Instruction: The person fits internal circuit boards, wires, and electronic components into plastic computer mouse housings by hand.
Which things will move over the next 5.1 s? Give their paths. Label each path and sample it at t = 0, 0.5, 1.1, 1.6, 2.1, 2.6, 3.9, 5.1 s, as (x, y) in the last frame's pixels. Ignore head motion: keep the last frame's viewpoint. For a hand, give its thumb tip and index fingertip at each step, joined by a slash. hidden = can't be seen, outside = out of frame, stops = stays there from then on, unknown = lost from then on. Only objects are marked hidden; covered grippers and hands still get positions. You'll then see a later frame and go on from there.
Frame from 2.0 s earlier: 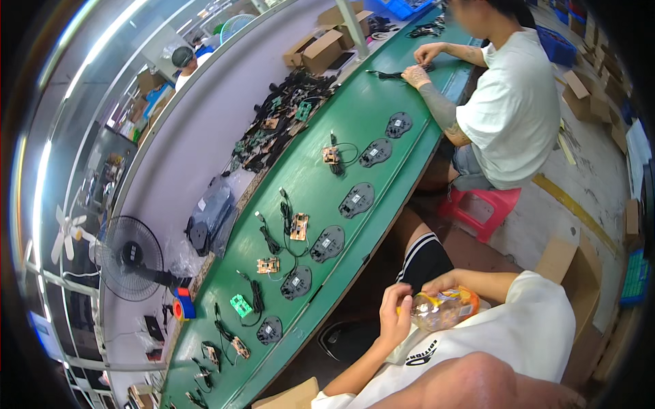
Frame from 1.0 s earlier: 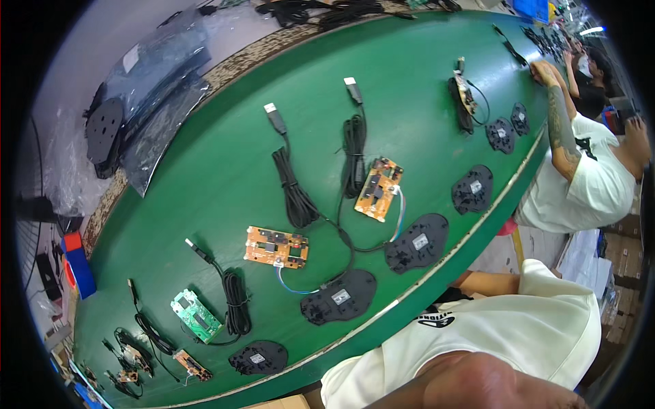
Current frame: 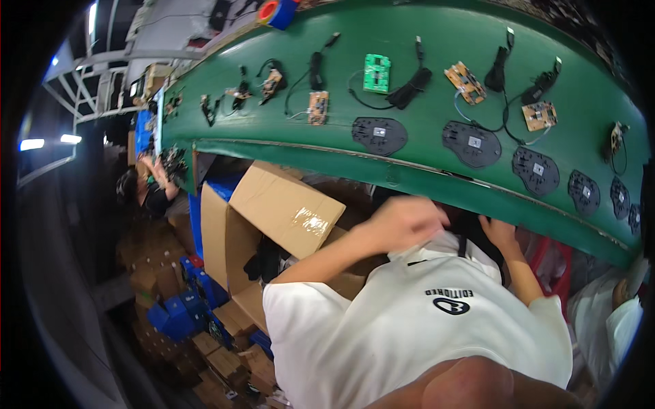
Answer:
orange circuit board with USB cable: (318, 107) (319, 108) (318, 76) (321, 57) stops
black mouse base plate: hidden hidden outside (328, 116) (338, 118) stops
left hand: (436, 229)/(440, 221) (321, 125)/(305, 117) (337, 89)/(327, 76) (335, 133)/(330, 115) (327, 134)/(329, 117) (333, 131)/(334, 114) (346, 126)/(330, 99) (345, 134)/(327, 103)
right hand: (482, 210)/(485, 199) (456, 117)/(459, 112) outside (350, 123)/(352, 110) (528, 0)/outside outside (447, 113)/(449, 108) outside

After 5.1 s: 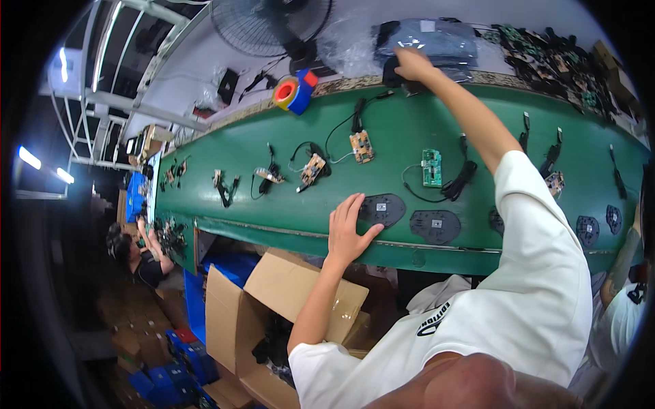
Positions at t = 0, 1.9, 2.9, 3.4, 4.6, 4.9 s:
black mouse base plate: (382, 210) (401, 211) stops
black mouse base plate: (395, 71) (333, 208) (326, 212) (347, 215) (354, 211) (355, 209)
left hand: (380, 225)/(362, 195) (317, 208)/(321, 198) (326, 213)/(322, 200) (348, 216)/(334, 195) (350, 226)/(335, 198) (345, 226)/(327, 199)
right hand: (398, 65)/(395, 53) (481, 98)/(475, 91) (479, 88)/(477, 84) (505, 108)/(505, 104) (427, 135)/(427, 121) (487, 60)/(484, 50)

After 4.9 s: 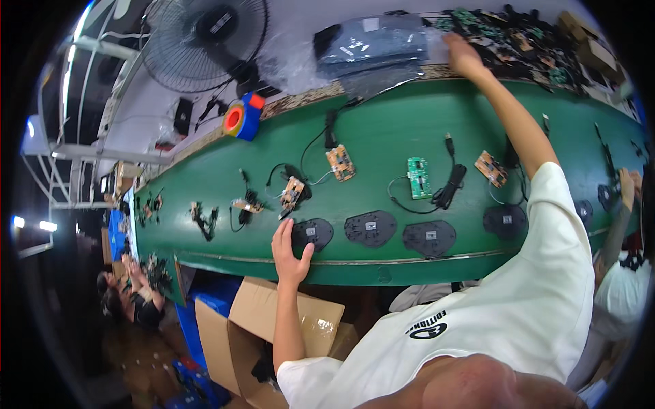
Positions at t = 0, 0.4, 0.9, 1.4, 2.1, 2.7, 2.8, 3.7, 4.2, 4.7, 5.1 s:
black mouse base plate: (312, 234) (345, 222) stops
black mouse base plate: (326, 40) (324, 40) (321, 39) (321, 39) (298, 220) (282, 234) (283, 234) (274, 235) (283, 234) stops
black mouse base plate: hidden hidden hidden hidden hidden hidden hidden hidden hidden (346, 44) (322, 63)
left hand: (312, 244)/(290, 220) (297, 237)/(280, 219) (325, 48)/(309, 51) (334, 45)/(324, 45) (279, 225)/(281, 214) (282, 233)/(276, 223) (281, 232)/(275, 223) (255, 235)/(243, 226) (333, 40)/(335, 25) (350, 51)/(341, 37) (309, 69)/(304, 53)
right hand: (448, 50)/(444, 39) (443, 44)/(440, 38) (486, 127)/(483, 119) (526, 184)/(529, 180) (497, 220)/(498, 216) (285, 224)/(287, 218) (281, 222)/(281, 217) (284, 231)/(287, 224) (437, 69)/(437, 65) (454, 60)/(451, 56) (467, 57)/(464, 55)

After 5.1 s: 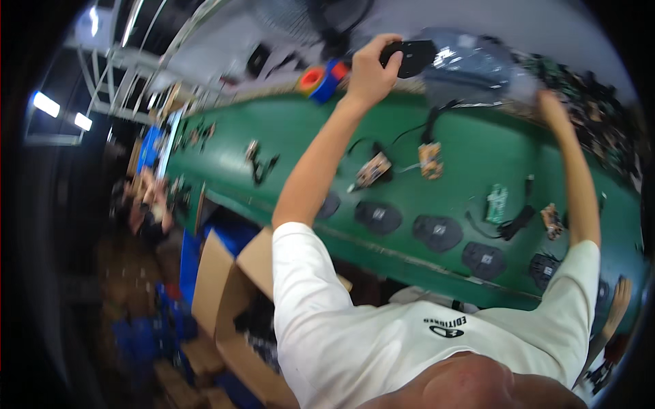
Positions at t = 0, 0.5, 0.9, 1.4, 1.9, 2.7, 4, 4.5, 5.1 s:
orange circuit board with USB cable: (552, 221) (552, 221) (552, 221) (552, 221) (552, 221) (553, 209) (518, 284) (566, 271) (568, 263)
green circuit board with USB cable: (496, 203) (496, 203) (496, 203) (496, 203) (496, 203) (499, 188) (511, 169) stops
black mouse base plate: (408, 57) (277, 192) (285, 193) (278, 197) (286, 201) (303, 209) stops
left hand: (390, 58)/(389, 41) (290, 198)/(281, 185) (299, 202)/(282, 184) (297, 200)/(278, 186) (294, 196)/(281, 180) (521, 226)/(532, 213) (532, 240)/(529, 239) (544, 241)/(545, 239) (541, 248)/(544, 242)
right hand: (539, 100)/(537, 96) (520, 78)/(523, 77) (334, 195)/(334, 187) (286, 194)/(287, 191) (279, 198)/(279, 194) (547, 212)/(550, 185) (510, 296)/(510, 278) (551, 277)/(560, 257) (563, 256)/(567, 249)

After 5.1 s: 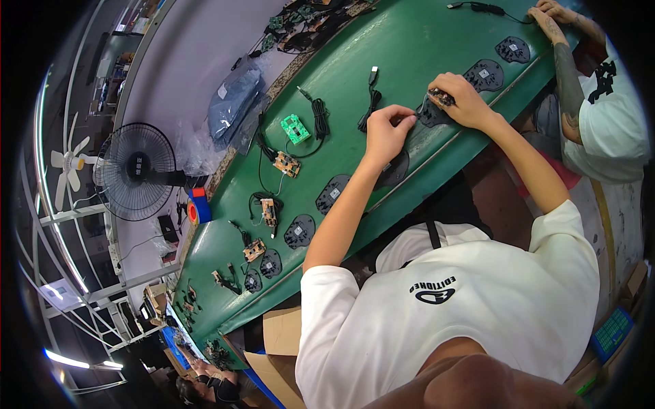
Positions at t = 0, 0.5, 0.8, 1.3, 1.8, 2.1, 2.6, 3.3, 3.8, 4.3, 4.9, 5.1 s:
orange circuit board with USB cable: (441, 97) (442, 100) (446, 102) (456, 114) (455, 112) (421, 125) (417, 103) (393, 102) (395, 98) (406, 120) stops
black mouse base plate: (433, 112) (433, 112) (433, 112) (433, 112) (437, 106) (405, 121) (406, 121) (413, 122) stops
left hand: (413, 119)/(411, 114) (418, 123)/(420, 118) (416, 130)/(425, 123) (424, 122)/(424, 115) (426, 128)/(425, 122) (396, 137)/(393, 132) (397, 135)/(391, 133) (395, 130)/(396, 119) (397, 131)/(396, 116) stops
right hand: (440, 98)/(434, 89) (442, 99)/(437, 92) (446, 104)/(441, 95) (464, 111)/(447, 92) (470, 114)/(448, 92) (436, 125)/(416, 103) (410, 108)/(402, 96) (395, 105)/(396, 96) (398, 108)/(393, 93) (420, 128)/(412, 117) stops

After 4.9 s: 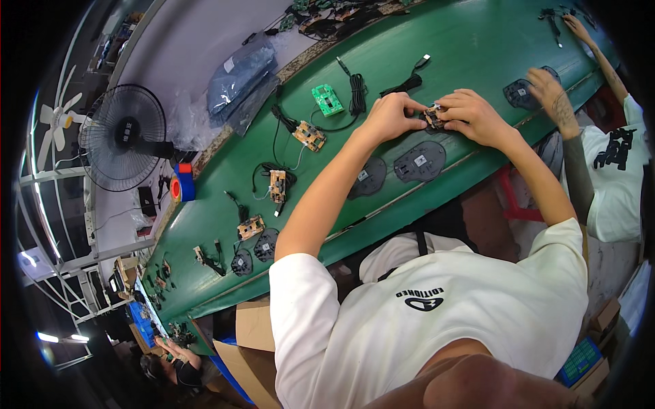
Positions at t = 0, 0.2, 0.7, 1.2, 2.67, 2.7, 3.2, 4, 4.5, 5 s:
black mouse base plate: (446, 122) (445, 123) (440, 129) (436, 135) (441, 135) (441, 136) (441, 134) (442, 129) (448, 131) (446, 134)
right hand: (447, 127)/(440, 116) (445, 127)/(439, 117) (442, 127)/(435, 110) (450, 129)/(445, 111) (447, 124)/(446, 114) (444, 122)/(447, 114) (446, 125)/(444, 111) (440, 112)/(447, 108) (449, 118)/(451, 111) (452, 121)/(448, 106)

